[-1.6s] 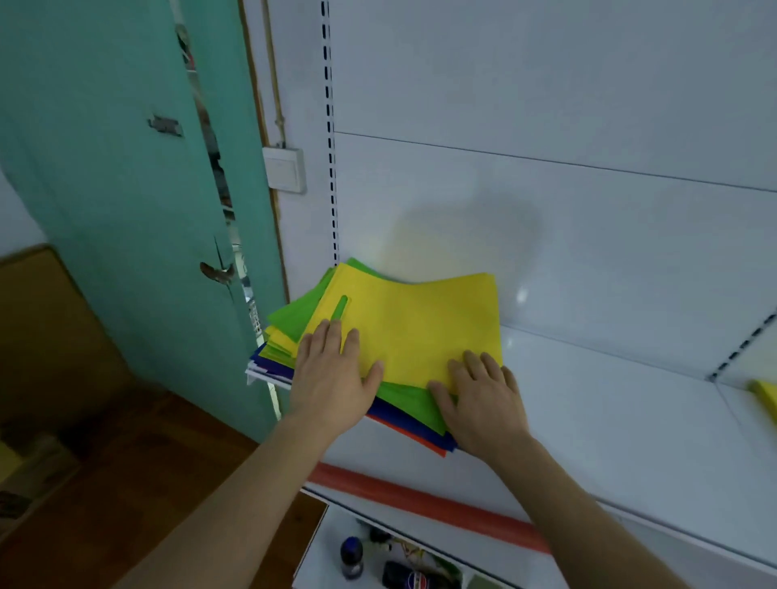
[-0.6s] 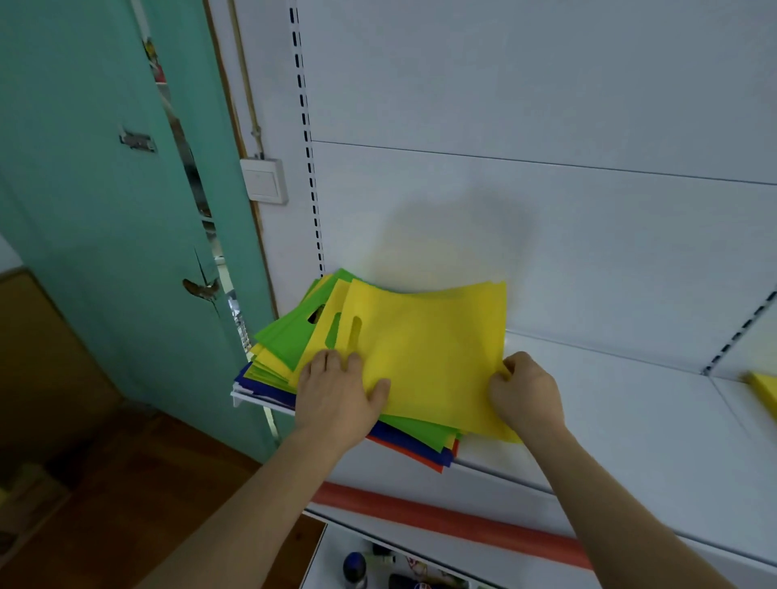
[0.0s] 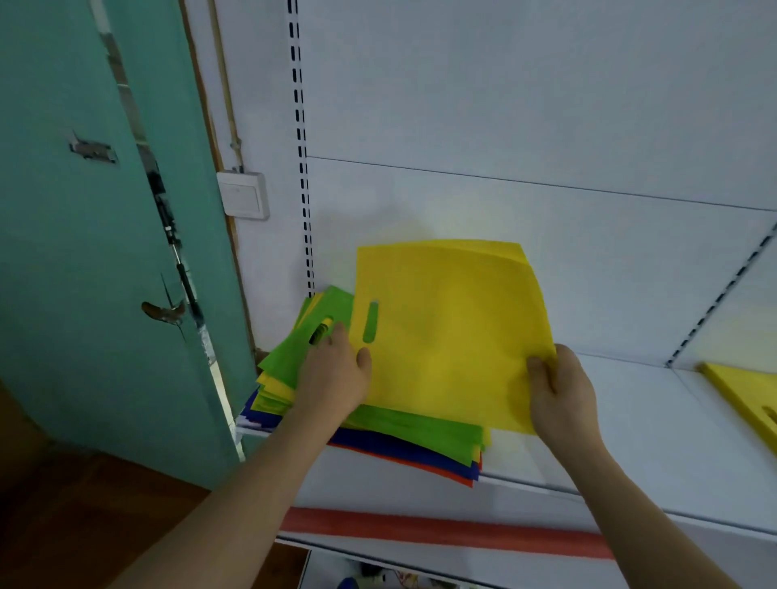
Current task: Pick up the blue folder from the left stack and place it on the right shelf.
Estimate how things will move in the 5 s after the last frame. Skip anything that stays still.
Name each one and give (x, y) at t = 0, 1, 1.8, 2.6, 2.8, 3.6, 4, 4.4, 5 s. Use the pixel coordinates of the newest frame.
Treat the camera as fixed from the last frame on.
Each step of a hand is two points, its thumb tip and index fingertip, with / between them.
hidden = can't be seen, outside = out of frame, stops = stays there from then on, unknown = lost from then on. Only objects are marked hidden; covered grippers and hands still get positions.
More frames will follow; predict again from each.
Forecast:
yellow bags with cut-out handles: (447, 330) (746, 401) outside outside outside (682, 405) stops
left hand: (364, 348)/(339, 324) (507, 357)/(510, 320) outside outside/(747, 437) outside/(747, 450) outside/(755, 436) (746, 486)/(684, 436) (588, 519)/(529, 466) (385, 417)/(336, 389)
right hand: (537, 362)/(533, 367) outside outside outside outside outside outside (713, 546)/(687, 478) (471, 419)/(477, 380)

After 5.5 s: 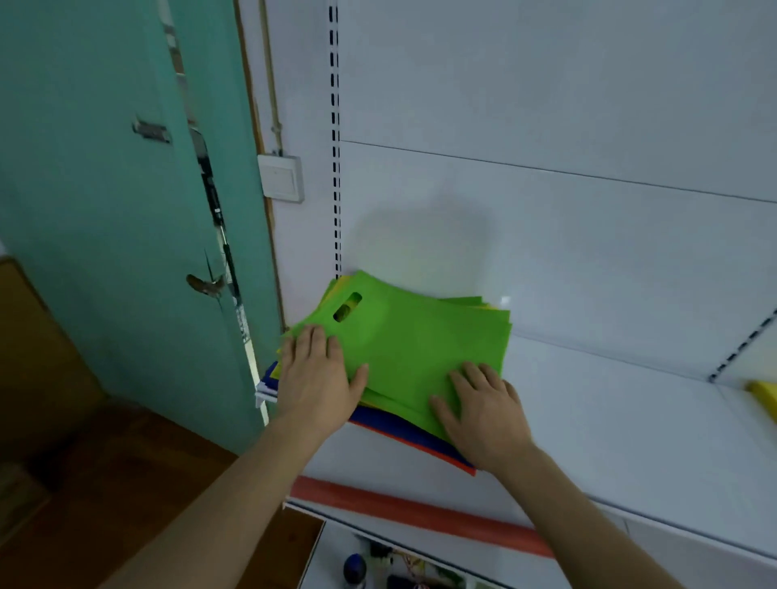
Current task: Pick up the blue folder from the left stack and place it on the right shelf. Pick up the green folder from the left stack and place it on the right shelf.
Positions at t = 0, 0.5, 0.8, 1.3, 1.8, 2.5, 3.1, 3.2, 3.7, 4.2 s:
green bags with cut-out handles: (407, 346) (443, 368) (428, 361) (433, 359) (440, 356) (507, 302) (599, 346) (635, 370) outside outside
left hand: (366, 364)/(328, 341) (376, 376)/(365, 365) (366, 364)/(330, 327) (364, 370)/(363, 333) (382, 372)/(362, 344) (373, 299)/(374, 268) (445, 336)/(456, 319) (479, 349)/(486, 317) outside outside
right hand: (433, 398)/(451, 375) (491, 407)/(527, 402) (518, 398)/(518, 392) (508, 390)/(504, 384) (529, 388)/(528, 371) (580, 359)/(589, 359) (690, 490)/(726, 457) (772, 542)/outside outside unknown

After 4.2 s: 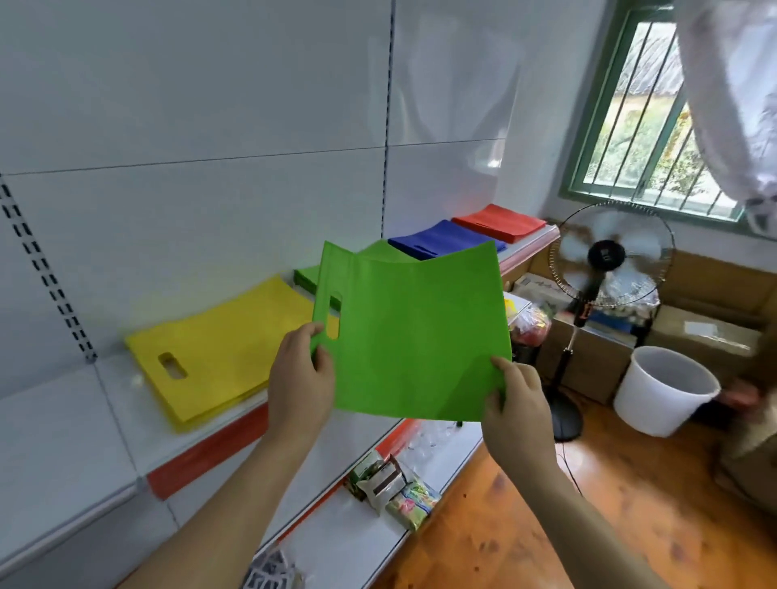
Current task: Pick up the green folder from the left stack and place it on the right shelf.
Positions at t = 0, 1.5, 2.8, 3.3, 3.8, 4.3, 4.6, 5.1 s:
green bags with cut-out handles: (413, 334) (371, 287) (358, 278) stops
left hand: (320, 348)/(319, 327) (358, 305)/(335, 305) (284, 359)/(238, 357) outside outside unknown
right hand: (499, 399)/(496, 366) (427, 282)/(424, 275) (343, 316)/(333, 294) (165, 472)/(152, 420) outside outside outside outside

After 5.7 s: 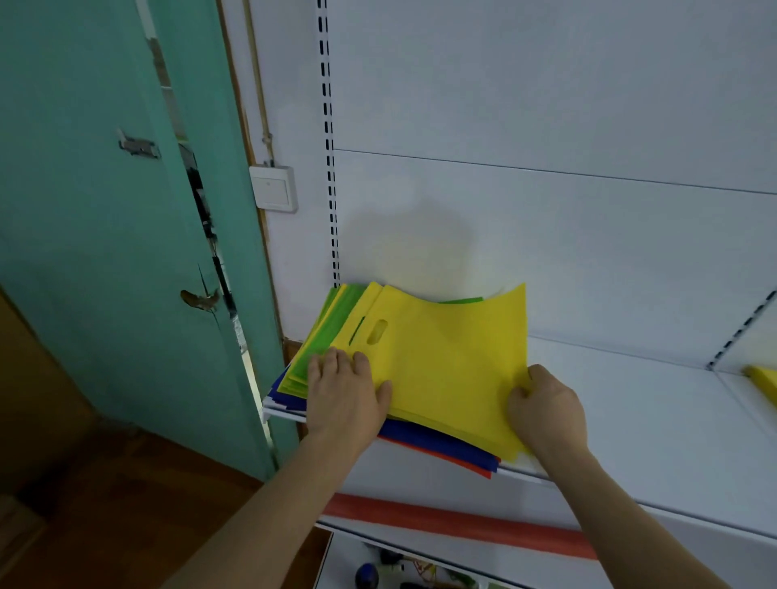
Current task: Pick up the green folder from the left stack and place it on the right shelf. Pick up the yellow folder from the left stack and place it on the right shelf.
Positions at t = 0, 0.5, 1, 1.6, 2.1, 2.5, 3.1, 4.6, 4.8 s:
yellow bags with cut-out handles: (439, 364) (464, 360) (524, 305) (684, 372) outside outside outside outside outside
left hand: (387, 383)/(353, 360) (393, 370)/(363, 345) (390, 318)/(392, 298) (524, 358)/(528, 350) outside outside outside (767, 508)/(690, 453) (679, 518)/(608, 460)
right hand: (529, 398)/(528, 401) (562, 386)/(553, 375) (605, 382)/(609, 386) outside outside outside outside outside outside

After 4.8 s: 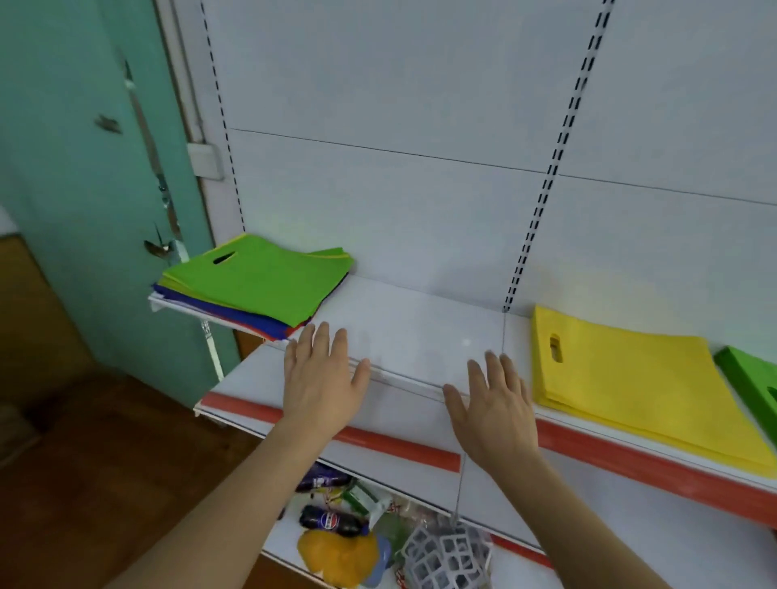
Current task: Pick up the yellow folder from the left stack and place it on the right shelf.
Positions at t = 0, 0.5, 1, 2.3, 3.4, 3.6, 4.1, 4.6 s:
green bags with cut-out handles: (261, 278) (261, 278) (261, 278) (285, 287) (324, 236) (327, 242) (415, 280) (701, 482)
left hand: (363, 361)/(340, 332) (248, 328)/(231, 309) (227, 290)/(211, 275) (237, 294)/(231, 277) (242, 253)/(243, 228) (246, 264)/(254, 245) (320, 284)/(328, 258) (528, 403)/(552, 374)
right hand: (449, 387)/(473, 364) (317, 339)/(345, 319) (283, 294)/(311, 281) (337, 312)/(344, 307) (355, 294)/(352, 294) (357, 313)/(349, 308) (452, 369)/(482, 340) outside

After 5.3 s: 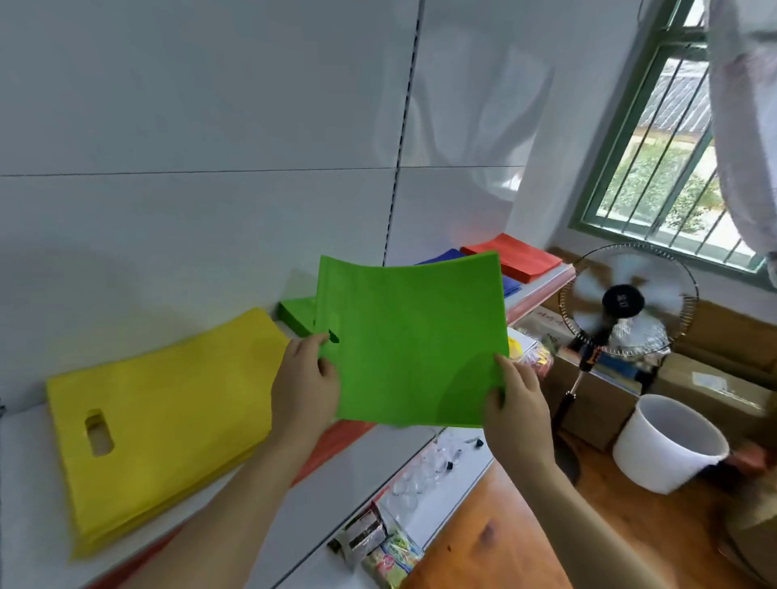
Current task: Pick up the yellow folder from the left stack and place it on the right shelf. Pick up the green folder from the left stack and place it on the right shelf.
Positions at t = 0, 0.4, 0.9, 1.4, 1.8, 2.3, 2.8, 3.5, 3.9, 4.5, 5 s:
green bags with cut-out handles: (413, 342) (387, 314) (364, 328) (362, 327) (359, 321) (359, 321) (359, 321) hidden hidden hidden hidden
left hand: (322, 360)/(325, 335) (329, 330)/(321, 318) (333, 351)/(316, 345) (338, 347)/(314, 351) (344, 339)/(315, 336) (295, 388)/(239, 379) outside unknown
right hand: (501, 396)/(500, 362) (465, 331)/(459, 309) (433, 322)/(427, 312) (416, 326)/(421, 318) (417, 321)/(415, 304) (365, 363)/(357, 334) outside/(78, 523) unknown

